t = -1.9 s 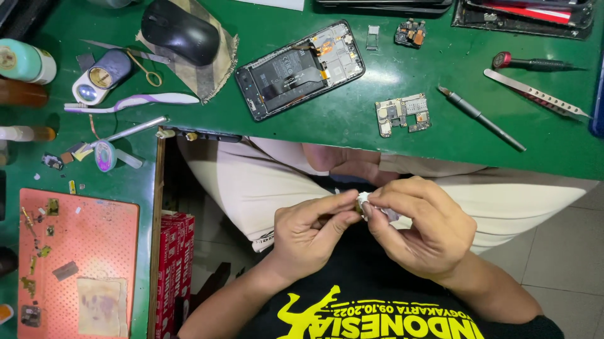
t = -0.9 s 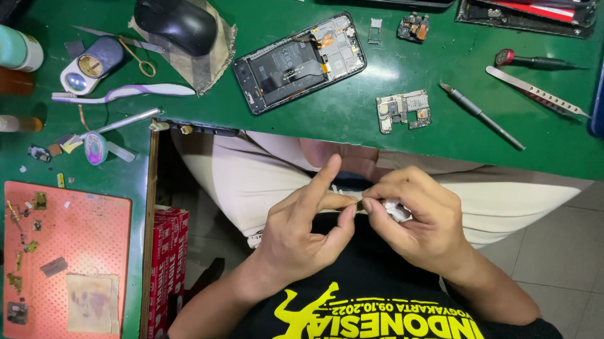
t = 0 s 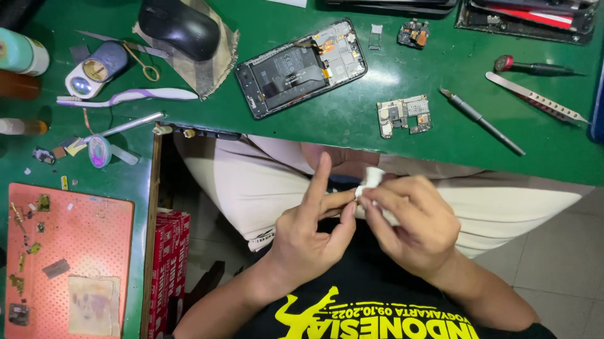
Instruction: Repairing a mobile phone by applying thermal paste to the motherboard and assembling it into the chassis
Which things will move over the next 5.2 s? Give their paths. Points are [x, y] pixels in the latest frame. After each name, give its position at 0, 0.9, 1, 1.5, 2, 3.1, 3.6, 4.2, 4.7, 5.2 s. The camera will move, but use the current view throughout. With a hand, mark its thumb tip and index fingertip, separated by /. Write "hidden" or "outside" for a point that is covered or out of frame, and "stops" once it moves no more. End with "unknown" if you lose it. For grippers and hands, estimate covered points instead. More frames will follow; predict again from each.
small metal shield plate: [358, 200] [369, 229] [371, 235] [359, 233] [348, 231] [343, 208] [347, 209] [357, 206] [361, 208] [342, 182]
crumpled white tissue: [374, 186] [412, 241] [414, 249] [424, 293] [420, 210] [398, 213] [393, 213] [373, 224] [389, 219] [523, 118]
left hand: [351, 206]/[324, 162] [357, 232]/[353, 203] [360, 238]/[359, 218] [345, 331]/[349, 321] [330, 231]/[341, 210] [329, 213]/[332, 195] [335, 216]/[337, 189] [350, 217]/[351, 200] [354, 217]/[328, 164] [338, 191]/[293, 136]
right hand: [366, 200]/[368, 194] [377, 244]/[380, 223] [381, 248]/[377, 236] [424, 312]/[410, 280] [433, 230]/[437, 201] [386, 218]/[395, 201] [387, 216]/[379, 202] [358, 221]/[368, 223] [371, 210]/[383, 211] unknown

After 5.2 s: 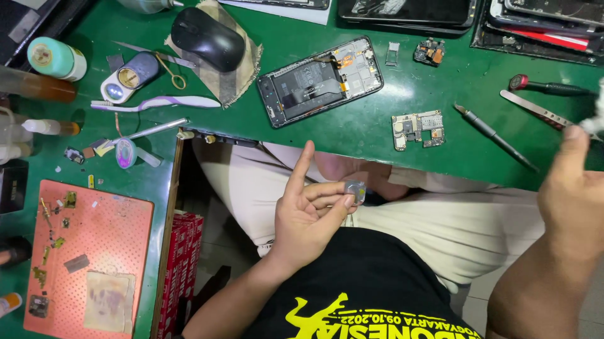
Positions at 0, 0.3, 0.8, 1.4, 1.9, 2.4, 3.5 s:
small metal shield plate: [355, 192] [377, 207] [394, 198] [411, 173] [430, 153] [437, 156] [425, 165]
crumpled white tissue: [536, 136] [603, 90] stops
phone motherboard: [418, 129] [418, 129] [418, 129] [418, 129] [416, 130] [430, 138] [429, 171]
left hand: [351, 200]/[309, 145] [372, 208]/[357, 166] [390, 200]/[380, 164] [394, 154]/[385, 117] [412, 141]/[402, 109] [420, 133]/[428, 109] [424, 167]/[433, 135]

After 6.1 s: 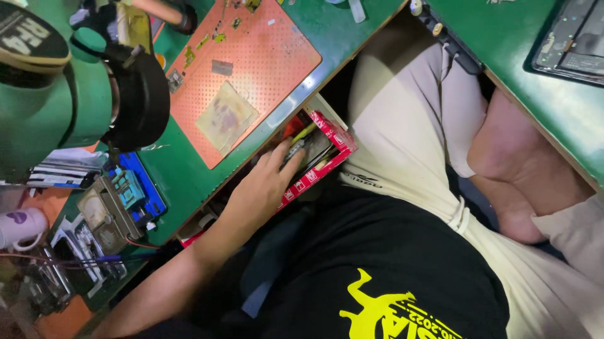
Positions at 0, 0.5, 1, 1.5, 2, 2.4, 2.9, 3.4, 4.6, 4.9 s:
thermal paste syringe: hidden hidden [379, 208] outside outside outside outside outside outside outside
drawer with red cardboard box: [311, 160] [296, 151] stops
left hand: [283, 173]/[301, 153] [280, 167]/[308, 139] [386, 229]/[366, 143] [585, 272]/[591, 267] outside/[576, 262] outside/[593, 256] outside outside outside outside

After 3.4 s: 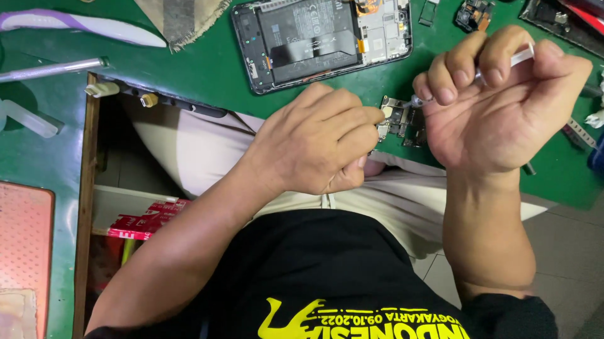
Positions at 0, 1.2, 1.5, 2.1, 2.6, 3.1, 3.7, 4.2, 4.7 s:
thermal paste syringe: [477, 75] [456, 79] [454, 80] [455, 83] [455, 83] [454, 84] [427, 96] [426, 97] [440, 99]
left hand: [359, 149]/[362, 141] [357, 139]/[355, 139] [356, 139]/[353, 140] [351, 135]/[348, 141] [352, 137]/[347, 141] [350, 136]/[346, 142] [349, 134]/[345, 143] [352, 135]/[345, 142] [353, 133]/[349, 137]
right hand: [545, 50]/[497, 83] [523, 53]/[488, 77] [515, 57]/[490, 78] [505, 61]/[497, 77] [504, 60]/[493, 78] [502, 60]/[492, 79] [494, 83]/[480, 99] [496, 93]/[479, 104] [521, 92]/[489, 98]

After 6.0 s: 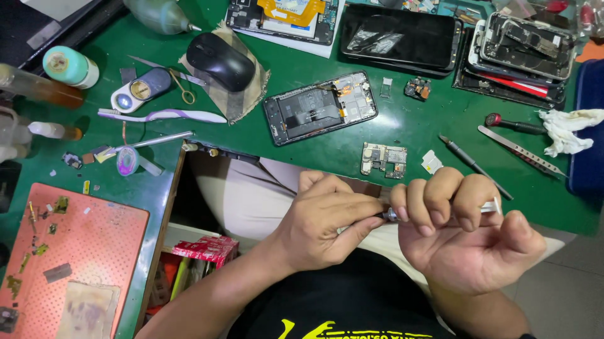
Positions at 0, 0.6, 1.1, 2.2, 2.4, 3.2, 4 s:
small metal shield plate: [431, 162] [431, 162] [431, 162] [457, 177] [458, 175] [453, 187] [420, 201]
phone motherboard: [383, 160] [383, 160] [383, 160] [383, 160] [387, 156] [393, 183] [399, 212]
thermal paste syringe: [442, 211] [258, 279] hidden hidden hidden hidden hidden
drawer with red cardboard box: [193, 268] [193, 268] [181, 308] [217, 237] stops
left hand: [378, 217]/[382, 210] [283, 268]/[280, 254] [257, 265]/[262, 250] [379, 166]/[374, 128] [382, 164]/[380, 137] [386, 189]/[391, 163] [399, 227]/[407, 186]
right hand: [511, 218]/[466, 228] [269, 274]/[267, 265] [209, 296]/[196, 280] [454, 187]/[469, 175] [466, 182]/[465, 172] [444, 205]/[468, 185] [420, 222]/[429, 212]

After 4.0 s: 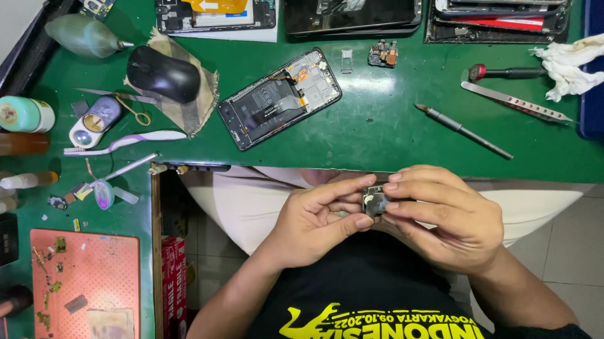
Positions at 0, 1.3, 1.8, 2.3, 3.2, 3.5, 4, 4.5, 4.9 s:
small metal shield plate: [377, 200] [376, 213] [379, 218] [367, 202] [367, 211] [370, 213] [372, 203] [369, 216] [371, 225]
phone motherboard: [376, 202] [387, 212] [387, 219] [381, 203] [383, 211] [383, 213] [387, 209] [384, 226] [390, 238]
left hand: [367, 225]/[372, 179] [365, 221]/[365, 201] [367, 226]/[369, 208] [359, 213]/[358, 185] [355, 214]/[358, 194] [358, 217]/[358, 205] [346, 215]/[355, 210] [346, 224]/[354, 221] [359, 230]/[363, 227]
right hand: [385, 220]/[390, 209] [391, 219]/[398, 189] [390, 220]/[394, 209] [380, 206]/[380, 187] [378, 218]/[381, 202] [378, 220]/[378, 207] [387, 201]/[385, 196] [378, 251]/[388, 218] [400, 248]/[384, 228]

